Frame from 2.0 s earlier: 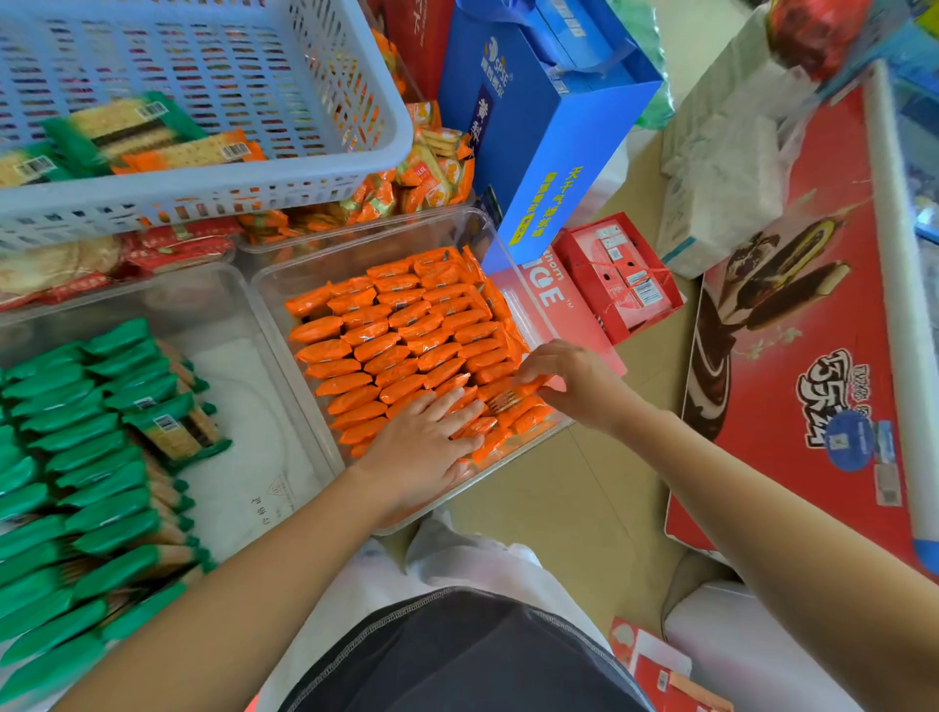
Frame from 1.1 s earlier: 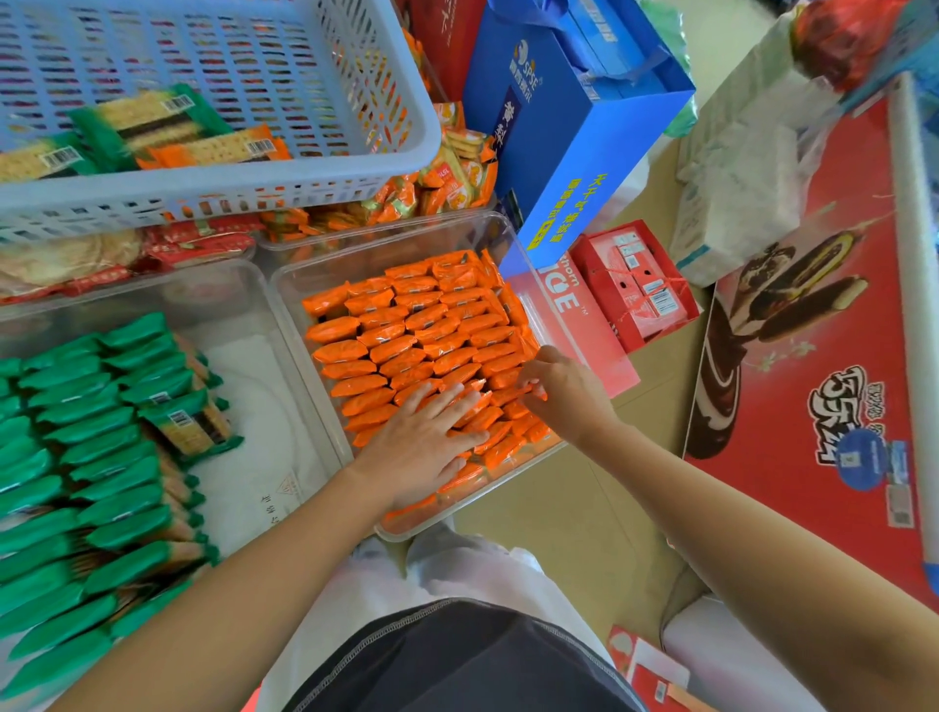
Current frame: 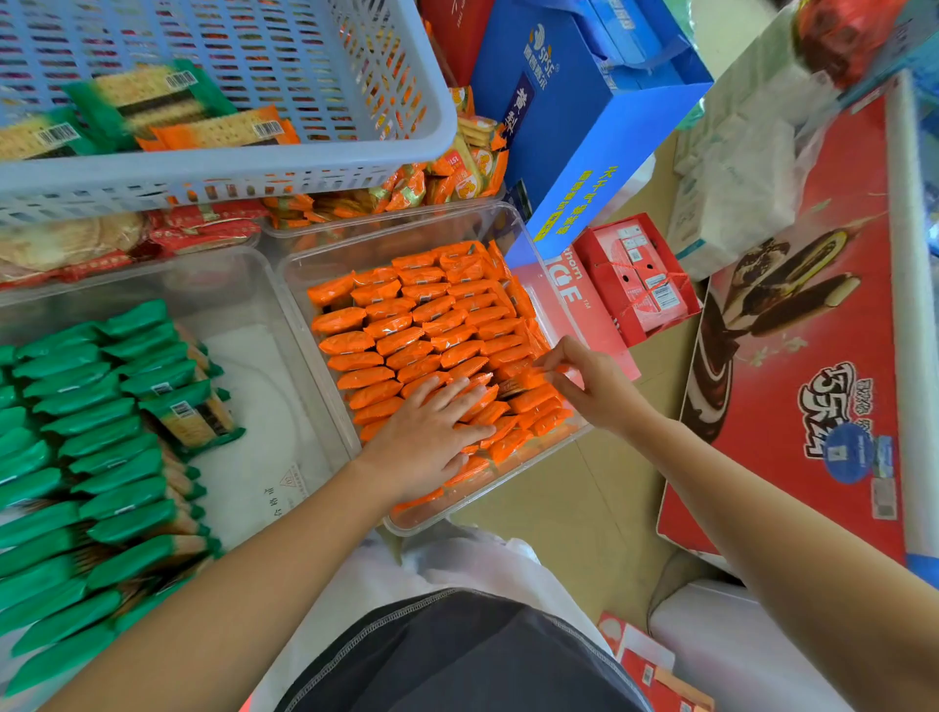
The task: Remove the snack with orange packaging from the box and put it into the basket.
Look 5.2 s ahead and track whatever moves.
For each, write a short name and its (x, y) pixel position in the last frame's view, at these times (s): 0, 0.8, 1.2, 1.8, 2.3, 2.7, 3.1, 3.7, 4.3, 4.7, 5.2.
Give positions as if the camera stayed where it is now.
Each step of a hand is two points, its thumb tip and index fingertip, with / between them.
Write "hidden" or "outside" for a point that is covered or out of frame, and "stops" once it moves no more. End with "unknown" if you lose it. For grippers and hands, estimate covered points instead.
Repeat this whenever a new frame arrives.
orange cracker packet: (525, 379) (568, 341) (542, 365) (536, 373) (532, 360) (539, 369) (547, 368) (534, 388) (525, 391) hidden hidden
left hand: (473, 446)/(500, 415) (492, 416)/(489, 363) (491, 367)/(499, 375) (520, 405)/(497, 352) (497, 369)/(484, 371) (506, 386)/(490, 379) (496, 452)/(505, 395) (482, 448)/(501, 398) (480, 445)/(495, 394) stops
right hand: (549, 374)/(549, 371) (599, 336)/(608, 340) (586, 336)/(573, 350) (582, 339)/(567, 321) (588, 350)/(583, 357) (576, 334)/(559, 353) (572, 368)/(568, 343) (545, 403)/(533, 387) (533, 400)/(509, 384) (520, 385)/(516, 371) (523, 366)/(525, 372)

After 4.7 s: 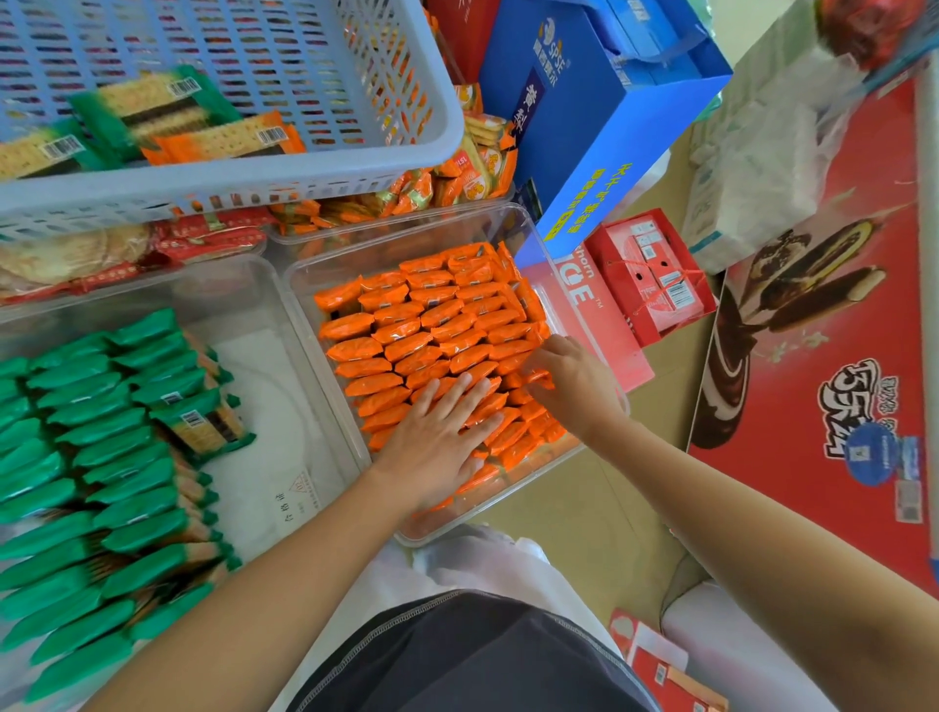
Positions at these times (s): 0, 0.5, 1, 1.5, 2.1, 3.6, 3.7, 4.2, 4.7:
orange cracker packet: (521, 379) (522, 381) (553, 357) (532, 364) (548, 368) (583, 348) (573, 349) (534, 361) (524, 369)
left hand: (486, 450)/(505, 400) (485, 449)/(504, 402) (506, 410)/(505, 373) (498, 384)/(479, 375) (529, 390)/(519, 352) (515, 420)/(525, 384) (500, 430)/(511, 394) (480, 427)/(499, 397) (480, 425)/(503, 379)
right hand: (530, 390)/(526, 376) (533, 372)/(535, 377) (597, 328)/(597, 335) (583, 366)/(579, 351) (603, 337)/(582, 342) (612, 349)/(610, 329) (601, 347)/(593, 332) (554, 363)/(536, 349) (534, 375)/(531, 367)

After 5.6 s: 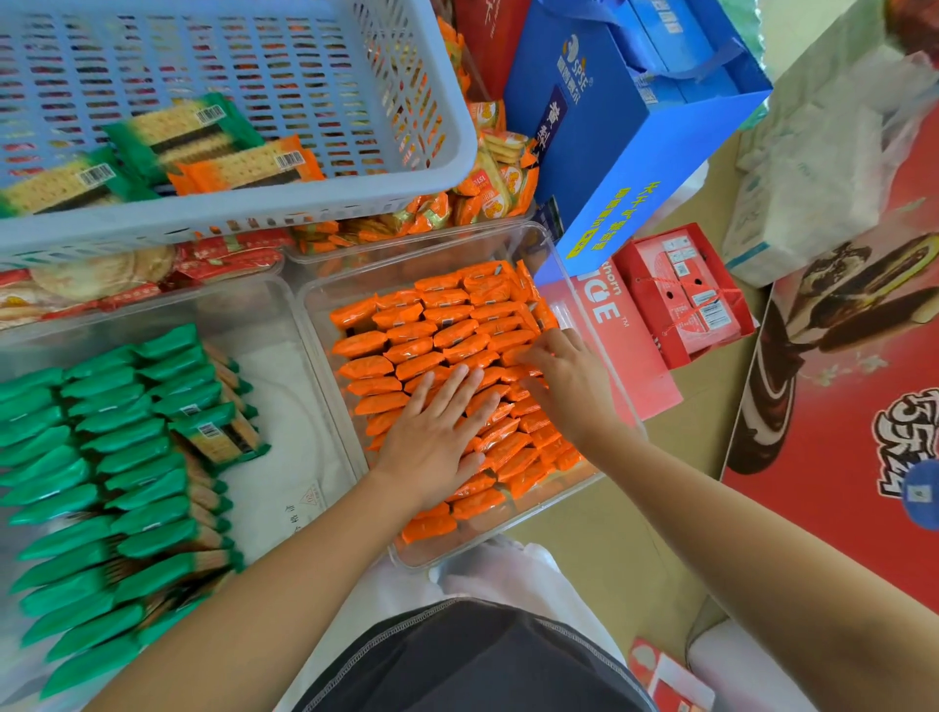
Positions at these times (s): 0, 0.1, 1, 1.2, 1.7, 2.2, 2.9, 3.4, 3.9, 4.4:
orange cracker packet: (516, 373) (516, 373) (535, 364) (550, 362) (563, 392) (551, 388) (548, 407) (551, 418) (552, 358) (532, 371)
left hand: (486, 446)/(490, 389) (486, 446)/(494, 387) (486, 445)/(495, 382) (487, 438)/(496, 380) (523, 397)/(529, 394) (507, 408)/(517, 371) (503, 377)/(528, 421) (521, 430)/(520, 396) (502, 443)/(512, 382) (485, 449)/(503, 391)
right hand: (528, 388)/(521, 363) (525, 382)/(521, 365) (537, 371)/(541, 355) (570, 366)/(579, 356) (617, 359)/(591, 377) (600, 395)/(589, 365) (596, 398)/(604, 406) (605, 382)/(587, 382) (581, 355)/(575, 335) (546, 380)/(534, 358)

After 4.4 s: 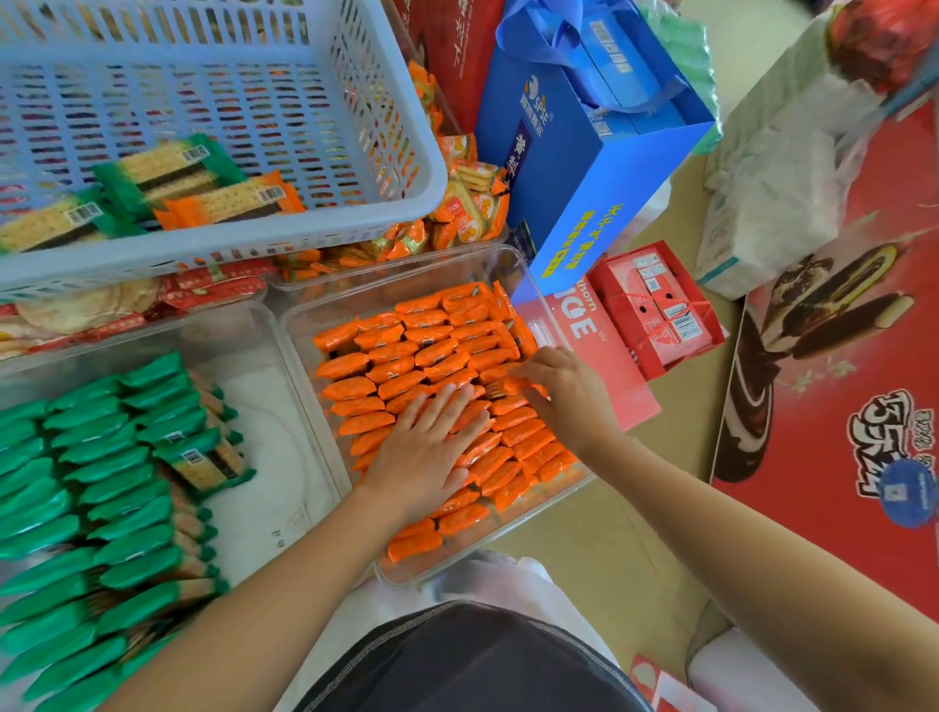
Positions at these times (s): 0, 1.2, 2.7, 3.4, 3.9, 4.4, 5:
orange cracker packet: hidden (486, 367) (494, 426) (501, 420) (539, 378) (505, 376) (493, 373)
left hand: (468, 464)/(484, 406) (472, 448)/(457, 379) (479, 443)/(476, 377) (467, 395)/(489, 412) (493, 438)/(481, 364) (469, 445)/(452, 374) (469, 447)/(451, 377)
right hand: (525, 394)/(512, 374) (497, 366)/(500, 374) (549, 394)/(548, 398) (553, 388)/(554, 396) (564, 370)/(569, 350) (515, 380)/(501, 367) (510, 378)/(495, 373)

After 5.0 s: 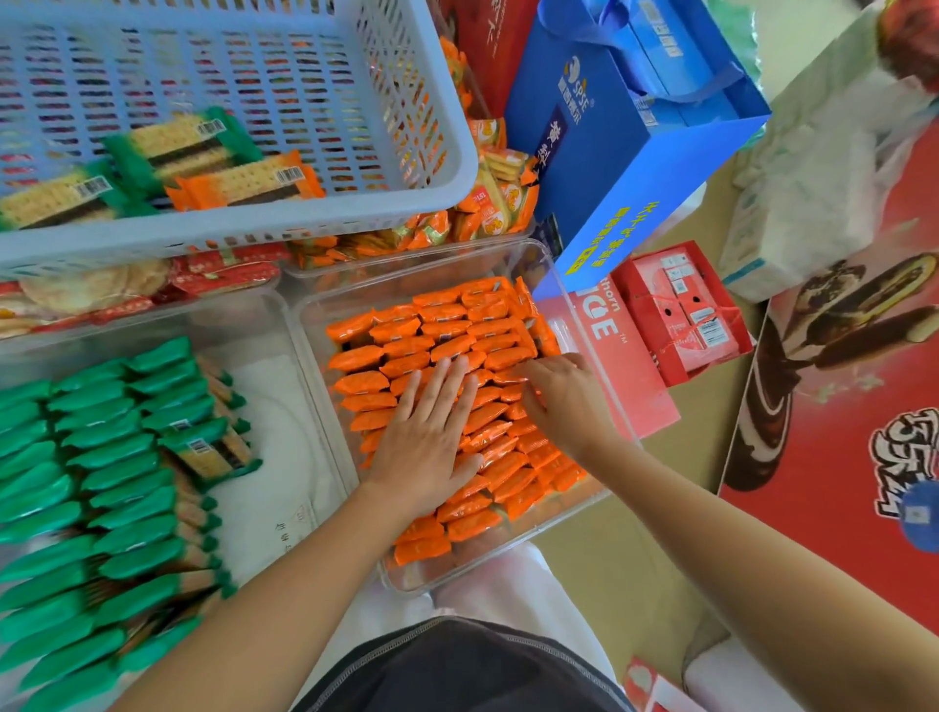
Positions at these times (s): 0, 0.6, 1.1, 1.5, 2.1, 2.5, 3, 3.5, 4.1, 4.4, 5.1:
orange cracker packet: (514, 374) (505, 360) (532, 323) (531, 386) (502, 372) (508, 371) (518, 375) (527, 395) (528, 349) (512, 354) hidden
left hand: (484, 451)/(468, 377) (485, 443)/(462, 368) (487, 430)/(465, 362) (494, 375)/(497, 374) (465, 385)/(458, 351) (500, 402)/(466, 366) (463, 352)/(493, 382) (498, 406)/(493, 379) (481, 438)/(461, 370) (482, 439)/(466, 369) (483, 433)/(468, 363)
right hand: (530, 381)/(514, 374) (511, 364)/(511, 361) (574, 312)/(573, 318) (573, 343)/(587, 367) (554, 376)/(549, 366) (569, 357)/(552, 329) (566, 372)/(574, 376) (574, 362)/(555, 358) (550, 333)/(536, 323) (528, 354)/(508, 339) (508, 371)/(496, 360)

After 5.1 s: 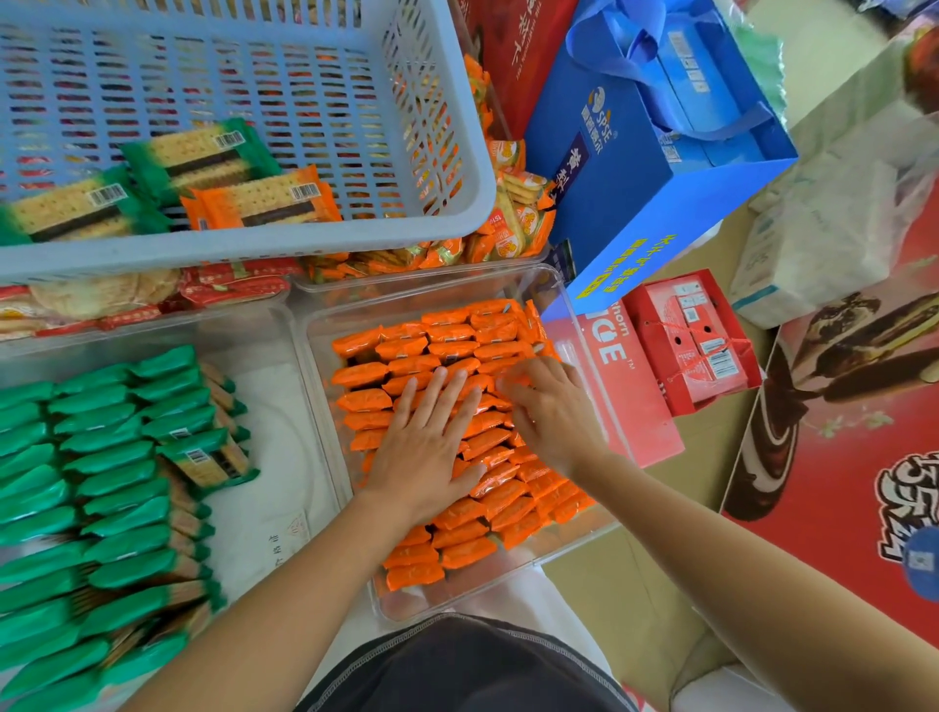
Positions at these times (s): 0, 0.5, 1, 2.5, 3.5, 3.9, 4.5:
orange cracker packet: hidden (497, 354) (503, 353) (533, 423) (540, 436) (555, 358) (505, 365)
left hand: (483, 459)/(472, 386) (479, 451)/(467, 382) (481, 452)/(466, 381) (512, 464)/(496, 386) (499, 463)/(506, 430) (484, 441)/(475, 368) (477, 449)/(458, 388)
right hand: (513, 397)/(501, 384) (502, 370)/(499, 359) (516, 363)/(517, 364) (581, 440)/(577, 414) (599, 411)/(574, 407) (581, 366)/(584, 346) (518, 365)/(501, 349)

